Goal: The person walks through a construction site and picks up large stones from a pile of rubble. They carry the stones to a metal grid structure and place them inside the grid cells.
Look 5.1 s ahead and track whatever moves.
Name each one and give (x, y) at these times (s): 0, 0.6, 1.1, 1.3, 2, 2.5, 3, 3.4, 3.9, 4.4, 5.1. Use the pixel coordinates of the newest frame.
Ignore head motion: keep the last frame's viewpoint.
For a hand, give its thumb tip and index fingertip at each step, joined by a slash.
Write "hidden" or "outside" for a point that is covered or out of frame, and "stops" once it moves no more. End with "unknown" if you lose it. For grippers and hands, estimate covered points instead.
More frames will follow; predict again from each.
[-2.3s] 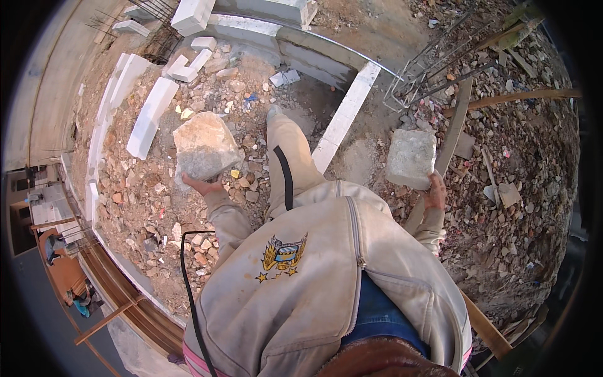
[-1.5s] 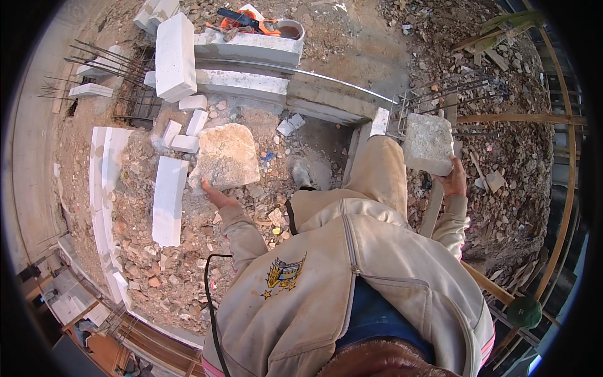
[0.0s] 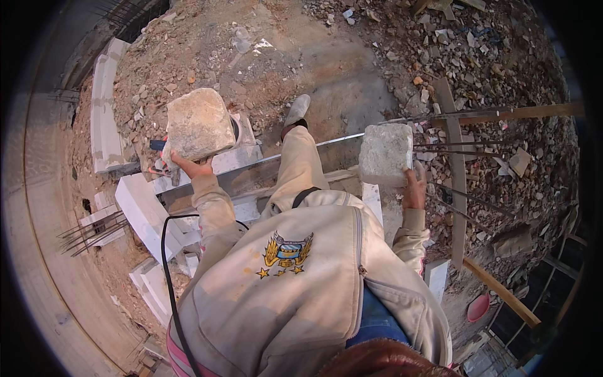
large cream and tan stone: (199, 124) (250, 39) (251, 13) (245, 2) outside outside outside outside outside outside outside
squarish grey stone block: (386, 155) (372, 63) (380, 22) (376, 16) outside outside outside outside outside outside outside
left hand: (172, 153)/(181, 143) (226, 40)/(226, 48) (227, 11)/(224, 19) (224, 2)/(219, 10) outside outside outside outside outside outside outside
right hand: (406, 170)/(414, 162) (400, 73)/(407, 81) (401, 25)/(409, 36) (392, 17)/(398, 26) outside outside outside outside outside outside outside

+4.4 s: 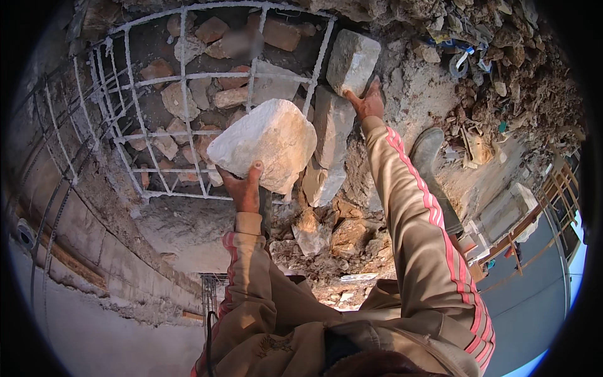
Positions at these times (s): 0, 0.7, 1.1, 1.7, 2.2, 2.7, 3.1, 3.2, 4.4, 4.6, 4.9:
large cream and tan stone: (266, 146) (245, 132) (254, 130) (264, 129) (265, 129) (268, 129) (283, 142) (303, 163) (340, 133) (313, 123) (300, 153)
left hand: (257, 165)/(221, 150) (239, 157)/(209, 149) (251, 154)/(218, 143) (261, 151)/(228, 140) (263, 152)/(229, 140) (266, 150)/(230, 140) (270, 155)/(246, 135) (284, 164)/(268, 142) (230, 192)/(244, 176) (252, 195)/(262, 185) (230, 194)/(242, 181)
right hand: (347, 91)/(378, 78) (333, 68)/(373, 56) (357, 76)/(389, 68) (356, 80)/(384, 76) (362, 82)/(383, 79) (363, 80)/(383, 78) (352, 126)/(358, 110) (352, 159)/(353, 140) (362, 168)/(404, 119) (337, 156)/(378, 116) (330, 172)/(346, 153)

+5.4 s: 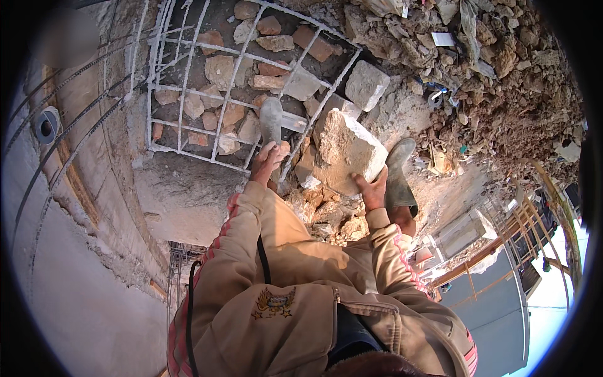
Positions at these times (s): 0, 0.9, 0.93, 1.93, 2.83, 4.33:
large cream and tan stone: (347, 153) (367, 102) (366, 102) (362, 150) (325, 254) (245, 271)
left hand: (275, 147)/(276, 143) (225, 161)/(220, 153) (218, 162)/(212, 154) (44, 188)/(58, 176) (35, 148)/(44, 138) (392, 36)/(374, 7)
right hand: (357, 175)/(378, 161) (371, 142)/(412, 115) (370, 141)/(412, 114) (365, 188)/(409, 171) (320, 263)/(339, 271) (226, 270)/(232, 283)

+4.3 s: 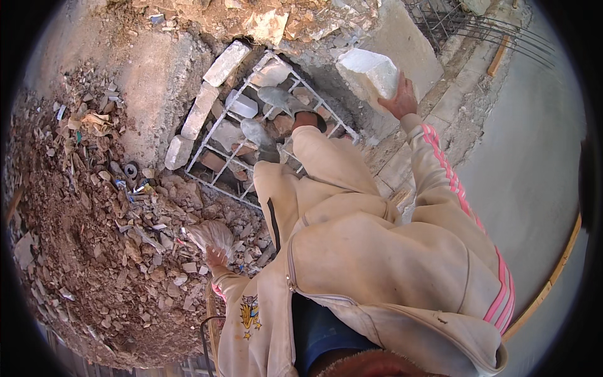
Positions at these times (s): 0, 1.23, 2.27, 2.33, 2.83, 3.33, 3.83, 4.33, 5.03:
large cream and tan stone: (367, 78) (373, 115) (354, 105) (349, 104) (342, 102) (342, 101) (348, 102) stops
left hand: (207, 245)/(211, 244) (144, 224)/(143, 229) (289, 151)/(283, 148) (296, 150)/(290, 147) (305, 151)/(298, 146) (306, 149)/(298, 146) (296, 141)/(290, 139) (237, 120)/(235, 123) (263, 149)/(261, 150)
right hand: (381, 98)/(402, 69) (370, 136)/(385, 119) (343, 135)/(355, 121) (342, 132)/(354, 118) (342, 124)/(353, 111) (348, 119)/(355, 104) (345, 146)/(349, 138) (369, 191)/(374, 186) (416, 128)/(415, 123)

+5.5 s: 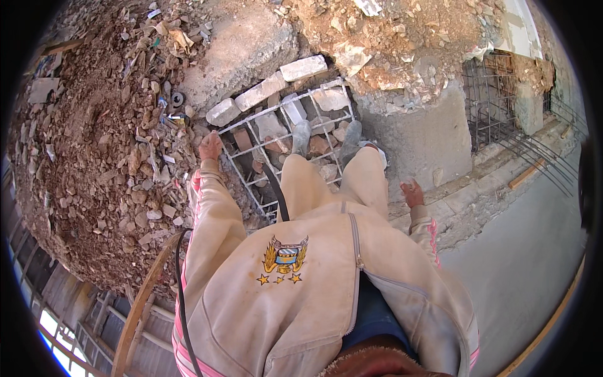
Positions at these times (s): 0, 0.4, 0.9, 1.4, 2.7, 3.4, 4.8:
left hand: (215, 132)/(219, 133) (242, 145)/(246, 147) (218, 126)/(221, 131) (143, 57)/(148, 60) (96, 23)/(100, 23) unknown
right hand: (401, 184)/(406, 177) (411, 138)/(414, 133) outside outside unknown

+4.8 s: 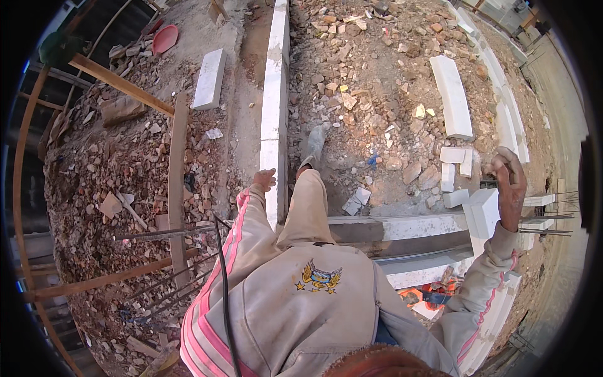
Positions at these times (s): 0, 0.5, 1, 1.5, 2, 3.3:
left hand: (273, 173)/(273, 173) (271, 70)/(271, 76) (204, 50)/(204, 59) (130, 104)/(133, 112) (183, 93)/(184, 97) (148, 29)/(150, 32)
right hand: (495, 160)/(494, 147) (432, 134)/(437, 133) (400, 95)/(401, 96) (381, 18)/(380, 19) (360, 23)/(359, 22) outside

